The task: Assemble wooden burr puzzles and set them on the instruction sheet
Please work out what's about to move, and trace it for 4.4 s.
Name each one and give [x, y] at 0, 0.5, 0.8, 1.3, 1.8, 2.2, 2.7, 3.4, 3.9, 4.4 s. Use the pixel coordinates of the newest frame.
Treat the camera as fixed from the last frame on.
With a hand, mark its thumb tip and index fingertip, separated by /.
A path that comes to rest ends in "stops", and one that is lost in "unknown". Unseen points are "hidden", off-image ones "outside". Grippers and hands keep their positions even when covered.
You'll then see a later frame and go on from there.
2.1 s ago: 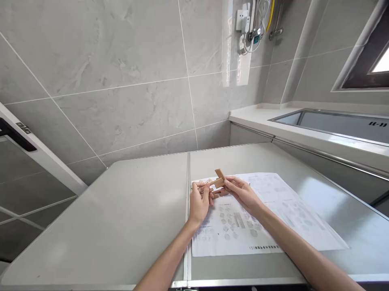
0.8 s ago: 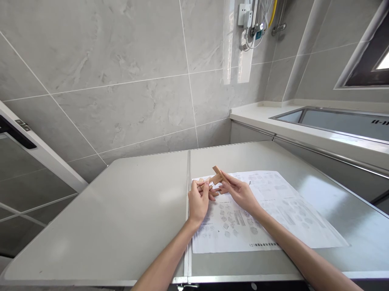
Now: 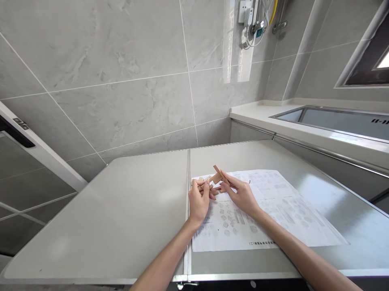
dark wooden slotted puzzle piece: [219, 173] [219, 173] [219, 173] [218, 174] [217, 175] [217, 175] [216, 176] [215, 178] stops
right hand: [223, 184]/[219, 170] [223, 185]/[219, 171] [222, 185]/[218, 171] [224, 185]/[217, 172] [223, 185]/[218, 172] [224, 186]/[218, 171] [223, 186]/[216, 172] [223, 186]/[216, 174] [222, 188]/[212, 176] [222, 187]/[213, 175]

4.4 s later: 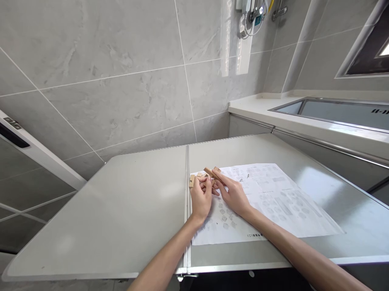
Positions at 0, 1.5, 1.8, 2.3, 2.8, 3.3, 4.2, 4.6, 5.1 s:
dark wooden slotted puzzle piece: [215, 174] [216, 178] [213, 182] [211, 183] [204, 172] [203, 171] [210, 173] stops
dark wooden slotted puzzle piece: [211, 174] [218, 170] [213, 173] [215, 176] [199, 175] [200, 173] stops
dark wooden slotted puzzle piece: [214, 187] [214, 187] [214, 187] [214, 187] [215, 186] [215, 184] [224, 166] [223, 166] [229, 163]
left hand: [211, 178]/[209, 183] [207, 182]/[208, 176] [204, 175]/[207, 176] [208, 173]/[208, 176] [199, 170]/[201, 174] [201, 172]/[203, 173] [207, 174]/[208, 175] stops
right hand: [219, 182]/[210, 170] [222, 175]/[217, 168] [219, 178]/[213, 170] [217, 180]/[216, 169] [216, 186]/[215, 179] [215, 187]/[216, 186] [228, 168]/[219, 171] [227, 168]/[220, 173] [231, 166]/[228, 173]

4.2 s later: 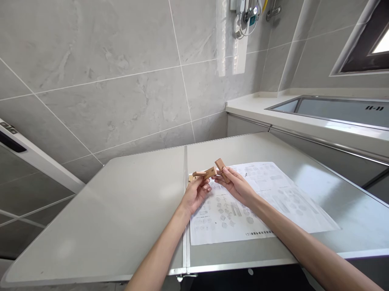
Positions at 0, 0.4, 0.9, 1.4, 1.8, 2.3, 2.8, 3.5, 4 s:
dark wooden slotted puzzle piece: [208, 173] [208, 173] [208, 173] [213, 176] [214, 178] [211, 180] [211, 182] stops
dark wooden slotted puzzle piece: [199, 174] [200, 173] [200, 173] [203, 175] [205, 175] [202, 174] [203, 177] [204, 178] [206, 180]
dark wooden slotted puzzle piece: [221, 166] [220, 166] [226, 163] [219, 168] [220, 168] [221, 167] [217, 186] [214, 188] [213, 189]
left hand: [205, 174]/[206, 176] [205, 174]/[207, 177] [204, 174]/[207, 174] [208, 176]/[208, 178] [209, 176]/[211, 176] [204, 175]/[207, 175] [210, 178]/[212, 178] stops
right hand: [225, 168]/[217, 171] [224, 168]/[218, 173] [228, 166]/[226, 172] [223, 169]/[220, 176] [224, 170]/[222, 177] [226, 166]/[228, 177] [219, 180]/[218, 181] [218, 176]/[212, 181] [216, 178]/[213, 181]

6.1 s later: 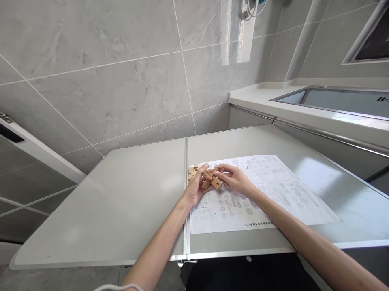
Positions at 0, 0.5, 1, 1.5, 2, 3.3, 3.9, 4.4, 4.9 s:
dark wooden slotted puzzle piece: [215, 183] [216, 182] [215, 180] [227, 151] [245, 150] [258, 153] stops
dark wooden slotted puzzle piece: [208, 175] [209, 174] [209, 171] [229, 152] [245, 150] [258, 153] stops
dark wooden slotted puzzle piece: [211, 177] [213, 176] [212, 175] [230, 152] [246, 149] [260, 153] stops
light wooden notched puzzle piece: [191, 173] [191, 173] [191, 173] hidden hidden hidden hidden hidden [200, 174]
left hand: [206, 165]/[213, 171] [206, 165]/[214, 168] [204, 163]/[217, 170] [206, 171]/[202, 168] [203, 177]/[198, 166] [206, 179]/[202, 167] [203, 182]/[201, 165] [203, 182]/[200, 165] [206, 181]/[202, 165]
right hand: [215, 173]/[212, 173] [218, 172]/[214, 173] [219, 168]/[215, 170] [238, 155]/[235, 159] [247, 157]/[248, 155] [256, 156]/[256, 156] [248, 155]/[249, 158] [252, 153]/[251, 157] [235, 156]/[236, 159]

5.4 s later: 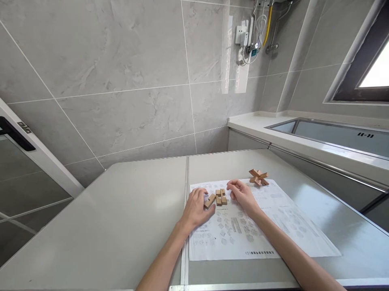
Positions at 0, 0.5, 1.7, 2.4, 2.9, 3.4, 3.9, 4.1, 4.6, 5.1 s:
light wooden notched puzzle piece: [210, 201] [201, 189] [201, 187] [203, 187] [208, 189] [211, 192] [212, 194] [213, 195] [214, 195] [205, 191]
light wooden notched puzzle piece: [224, 196] [224, 197] [227, 192] [221, 183] [215, 185] [212, 192] [212, 191] [212, 192] [213, 191] [205, 189]
left hand: [213, 206]/[211, 195] [204, 187]/[203, 193] [200, 182]/[208, 187] [209, 194]/[208, 187] [214, 194]/[220, 192] [216, 196]/[213, 187] [220, 201]/[212, 188] [221, 203]/[212, 188] [221, 204]/[213, 190] [215, 194]/[208, 188]
right hand: [227, 184]/[229, 187] [223, 193]/[221, 191] [226, 192]/[228, 193] [228, 179]/[224, 188] [221, 186]/[218, 188] [217, 194]/[215, 192] [217, 193]/[216, 191] [217, 194]/[216, 191] [218, 193]/[217, 190] [220, 187]/[219, 189]

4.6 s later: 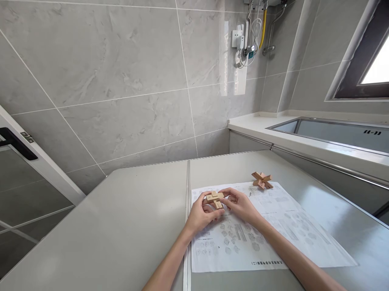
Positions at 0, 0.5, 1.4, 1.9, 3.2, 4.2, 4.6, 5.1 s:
light wooden notched puzzle piece: [216, 200] [207, 197] [205, 195] [205, 195] [207, 195] [208, 197] [210, 197] [213, 201]
light wooden notched puzzle piece: [215, 196] [207, 195] [204, 193] [204, 193] [205, 193] [207, 194] [208, 195] [210, 198]
left hand: [225, 210]/[215, 195] [217, 200]/[210, 194] [215, 198]/[206, 193] [215, 198]/[206, 193] [217, 199]/[208, 193] [217, 201]/[207, 193] [219, 204]/[208, 193] [221, 210]/[212, 195]
right hand: [220, 198]/[219, 195] [223, 192]/[222, 194] [219, 209]/[225, 209] [221, 203]/[223, 204] [219, 203]/[220, 204] [221, 199]/[218, 198] stops

